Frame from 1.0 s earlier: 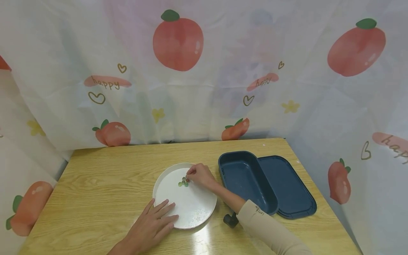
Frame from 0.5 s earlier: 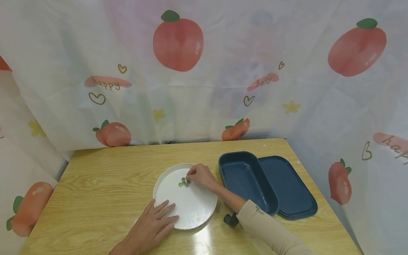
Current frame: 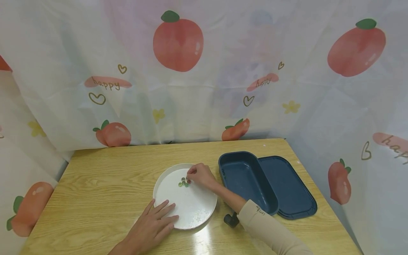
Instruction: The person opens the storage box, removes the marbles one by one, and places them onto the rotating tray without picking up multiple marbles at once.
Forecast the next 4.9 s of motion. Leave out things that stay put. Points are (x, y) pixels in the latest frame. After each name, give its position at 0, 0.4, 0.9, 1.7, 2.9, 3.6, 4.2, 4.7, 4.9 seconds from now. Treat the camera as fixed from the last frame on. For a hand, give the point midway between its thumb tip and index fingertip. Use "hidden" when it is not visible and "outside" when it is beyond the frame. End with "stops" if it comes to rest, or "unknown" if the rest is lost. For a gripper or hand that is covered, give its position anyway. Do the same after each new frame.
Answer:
blue glass marble: hidden hidden hidden hidden (224, 170) (224, 168) (224, 166) (215, 163) (208, 166)
right hand: (195, 175) (197, 169) (210, 160) (232, 163) (231, 167) (230, 168) (232, 165) (223, 163) (216, 166)

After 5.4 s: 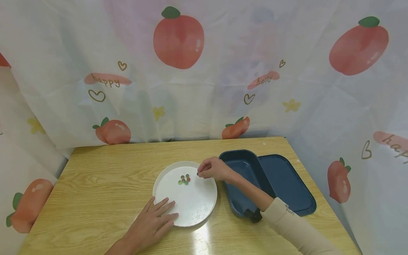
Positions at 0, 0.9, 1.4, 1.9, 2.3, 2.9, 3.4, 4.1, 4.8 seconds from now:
blue glass marble: (198, 174) (192, 181) stops
right hand: (206, 173) (200, 180) (199, 181) (198, 182) (199, 182) (201, 174) (212, 168) (233, 165) (232, 168)

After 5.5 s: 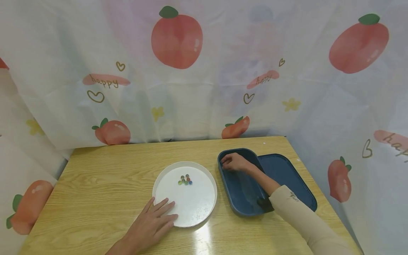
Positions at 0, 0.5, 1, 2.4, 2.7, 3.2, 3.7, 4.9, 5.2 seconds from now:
amber glass marble: hidden (223, 166) (224, 166) (203, 166) (195, 171) (192, 181) (191, 184) stops
right hand: (230, 165) (230, 166) (231, 165) (210, 165) (203, 170) (200, 180) (199, 183) stops

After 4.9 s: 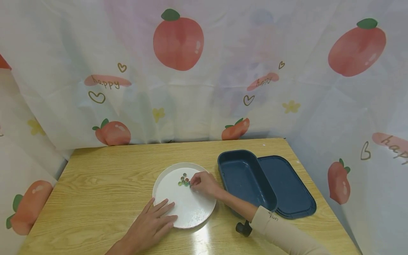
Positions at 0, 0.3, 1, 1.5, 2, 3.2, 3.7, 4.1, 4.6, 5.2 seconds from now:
pale green glass marble: hidden hidden hidden hidden hidden hidden (224, 170) (225, 169) (221, 162) (203, 169)
right hand: (199, 186) (199, 186) (207, 173) (220, 165) (229, 165) (231, 170) (231, 171) (233, 168) (228, 162) (210, 168)

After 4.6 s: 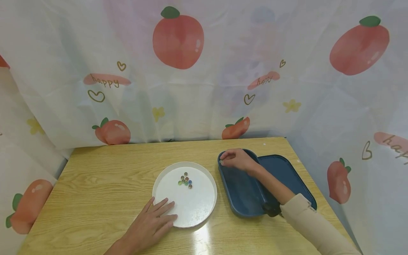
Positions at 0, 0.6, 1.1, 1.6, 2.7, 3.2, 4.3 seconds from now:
pale green glass marble: (221, 161) (203, 168) (191, 177) (186, 181) (186, 184) stops
right hand: (228, 162) (210, 168) (198, 177) (194, 181) (194, 184) stops

